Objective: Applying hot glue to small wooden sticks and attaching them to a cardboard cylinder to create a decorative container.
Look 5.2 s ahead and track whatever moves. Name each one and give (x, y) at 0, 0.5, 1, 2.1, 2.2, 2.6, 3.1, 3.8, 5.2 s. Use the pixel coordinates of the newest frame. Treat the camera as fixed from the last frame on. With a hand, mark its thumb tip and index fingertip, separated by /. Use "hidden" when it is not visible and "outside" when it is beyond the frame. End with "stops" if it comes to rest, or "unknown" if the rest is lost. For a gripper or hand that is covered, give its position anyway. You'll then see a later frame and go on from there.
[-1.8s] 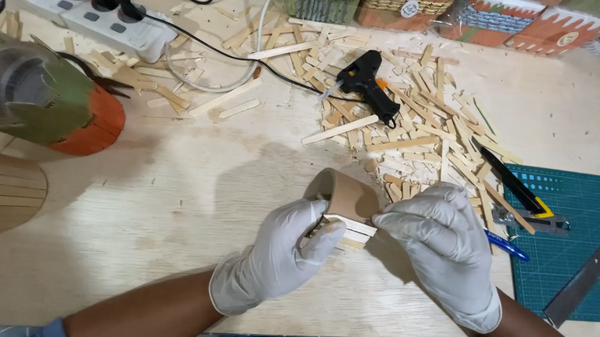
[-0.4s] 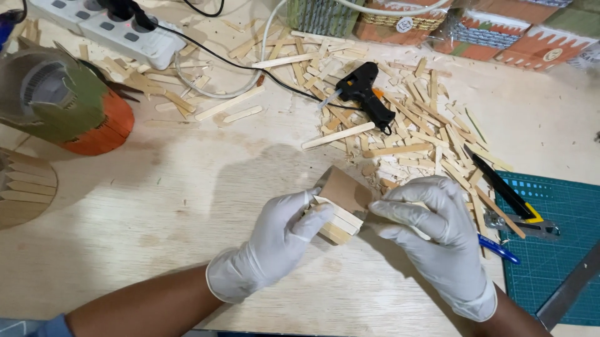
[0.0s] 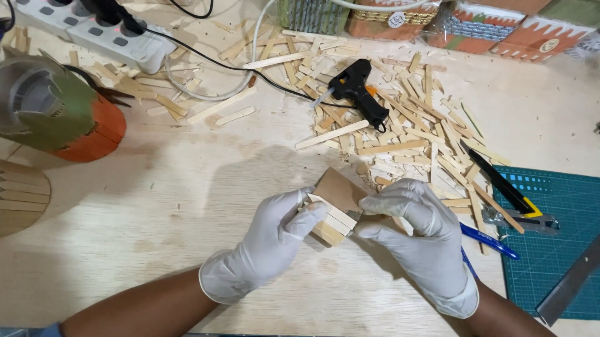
left hand: (317, 207)/(310, 223) (326, 213)/(322, 221) (329, 217)/(330, 215) (344, 225)/(349, 214) (340, 228)/(347, 212) (339, 228)/(342, 213) (323, 210)/(295, 231) (335, 228)/(328, 219) (339, 231)/(344, 200)
right hand: (357, 230)/(366, 206) (356, 230)/(371, 211) (355, 240)/(372, 220) (354, 236)/(384, 195) (353, 236)/(383, 197) (351, 239)/(385, 198) (364, 226)/(376, 188) (356, 239)/(375, 192) (391, 198)/(393, 169)

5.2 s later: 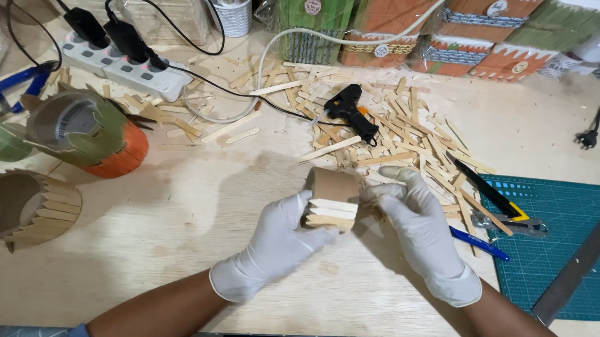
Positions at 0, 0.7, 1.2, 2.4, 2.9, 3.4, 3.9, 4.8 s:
cardboard cylinder with glued sticks: (332, 198) (329, 197) (335, 194) (336, 228) (333, 234) stops
long tan wooden stick: hidden hidden (397, 235) (397, 235) (382, 216) (374, 206) (352, 195) (453, 179)
left hand: (335, 231)/(339, 202) (311, 192)/(320, 204) (333, 233)/(327, 211) (364, 269)/(342, 253) (325, 149)/(324, 163) (339, 187)/(351, 166) (316, 159)/(328, 153) (301, 148)/(312, 150)
right hand: (379, 199)/(380, 174) (367, 208)/(354, 200) (442, 177)/(450, 162) (416, 233)/(423, 227) (411, 244)/(414, 233) (387, 229)/(389, 226) (377, 210)/(382, 209) (440, 181)/(443, 176)

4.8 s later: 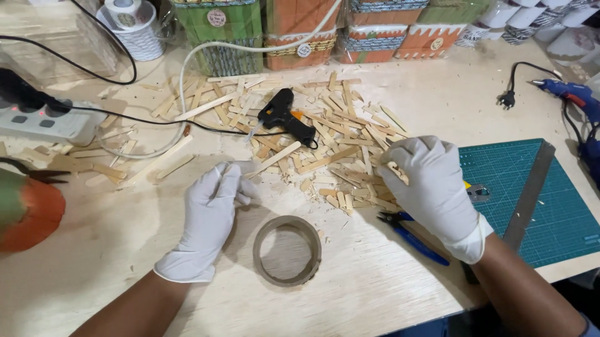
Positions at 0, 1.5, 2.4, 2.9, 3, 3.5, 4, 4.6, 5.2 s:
cardboard cylinder with glued sticks: (287, 251) (287, 251) (287, 251) (287, 251) (287, 251) (287, 251) (287, 251) (291, 220) (306, 194)
short pointed wooden stick: hidden (387, 128) (327, 171) (295, 148) (300, 148) (329, 170) (346, 186) (348, 175) (331, 195)
left hand: (238, 167)/(250, 166) (241, 169)/(257, 175) (329, 168)/(323, 156) (313, 152)/(301, 135) (306, 152)/(304, 140) (325, 159)/(320, 146) (326, 172)/(328, 162) (314, 253)/(294, 246) (345, 233)/(326, 196)
right hand: (384, 170)/(385, 164) (389, 133)/(380, 135) (317, 199)/(327, 172) (355, 157)/(366, 145) (391, 134)/(396, 122) (355, 171)/(348, 153) (351, 183)/(351, 176) (359, 187)/(352, 189) (346, 205)/(348, 204)

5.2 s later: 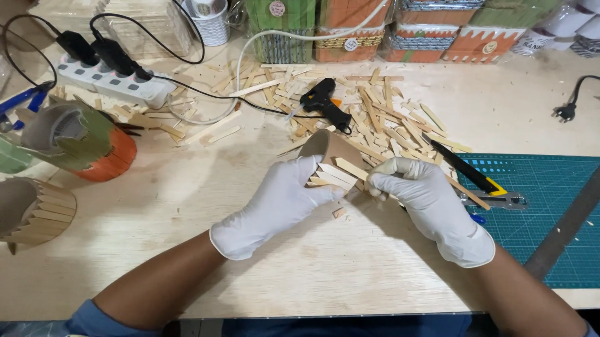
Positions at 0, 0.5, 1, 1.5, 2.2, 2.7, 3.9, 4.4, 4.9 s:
cardboard cylinder with glued sticks: (330, 163) (335, 169) (333, 172) (316, 147) (324, 159) (313, 171) (332, 170) (331, 171) (314, 159)
short pointed wooden stick: (352, 169) (347, 176) (342, 180) (324, 156) (337, 175) (344, 174) (341, 178) (339, 180) (322, 163)
left hand: (359, 199)/(348, 167) (352, 202)/(345, 179) (338, 187)/(329, 179) (317, 157)/(311, 156) (327, 177)/(322, 169) (330, 193)/(315, 194) (335, 186)/(326, 173) (333, 184)/(329, 173) (312, 160)/(299, 179)
right hand: (365, 180)/(367, 180) (359, 185)/(366, 185) (353, 189)/(361, 191) (349, 198)/(352, 188) (339, 193)/(339, 189) (359, 189)/(362, 186) (348, 197)/(353, 192) (350, 199)/(354, 195) (407, 162)/(398, 161)

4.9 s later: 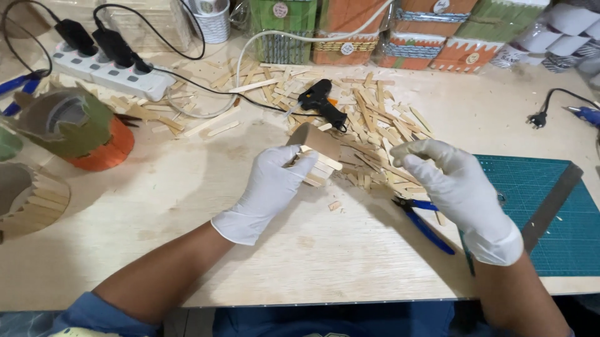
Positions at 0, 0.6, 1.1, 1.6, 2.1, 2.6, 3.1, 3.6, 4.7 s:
cardboard cylinder with glued sticks: (315, 154) (318, 156) (325, 160) (332, 166) (332, 167) (334, 169) (289, 157) (290, 170) (282, 167)
blue-handled cutters: (419, 214) (417, 214) (360, 225) (358, 222) (358, 222) (360, 224) (381, 226) (381, 226) (363, 229)
short pointed wooden stick: (322, 157) (325, 160) (331, 173) (339, 182) (339, 184) (341, 187) (370, 185) (370, 185) (343, 197)
left hand: (314, 154)/(301, 172) (314, 158)/(319, 156) (320, 173)/(322, 184) (330, 182)/(331, 179) (330, 182)/(333, 181) (330, 186)/(332, 190) (306, 164)/(292, 174) (325, 192)/(284, 173) (343, 199)/(349, 213)
right hand: (404, 155)/(394, 156) (415, 234)/(442, 201) (370, 239)/(346, 228) (368, 233)/(347, 220) (363, 233)/(347, 231) (363, 235)/(351, 239) (384, 237)/(365, 225) (383, 238)/(366, 224) (372, 240)/(363, 241)

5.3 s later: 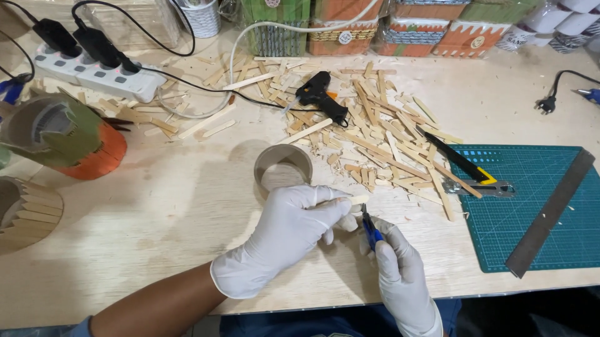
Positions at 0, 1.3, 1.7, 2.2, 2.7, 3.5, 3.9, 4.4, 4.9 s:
blue-handled cutters: (370, 230) (370, 237) (375, 244) (369, 241) stops
short pointed wooden stick: (348, 201) (348, 215) (353, 224) (348, 216) (347, 216) (348, 216) (348, 215) (351, 219) (348, 213)
left hand: (350, 202)/(357, 210) (351, 213)/(353, 236) (357, 225)/(361, 238) (349, 218)/(355, 234) (347, 221)/(357, 234) (349, 219)/(359, 230) (343, 219)/(355, 232) (348, 222)/(358, 228) (341, 217)/(355, 224)
right hand: (380, 243)/(363, 227) (371, 248)/(363, 247) (372, 247)/(370, 259) (372, 256)/(372, 237) (374, 252)/(371, 249) (371, 250)/(371, 246) (369, 246)/(361, 226) (368, 246)/(361, 250) (365, 251)/(368, 233)

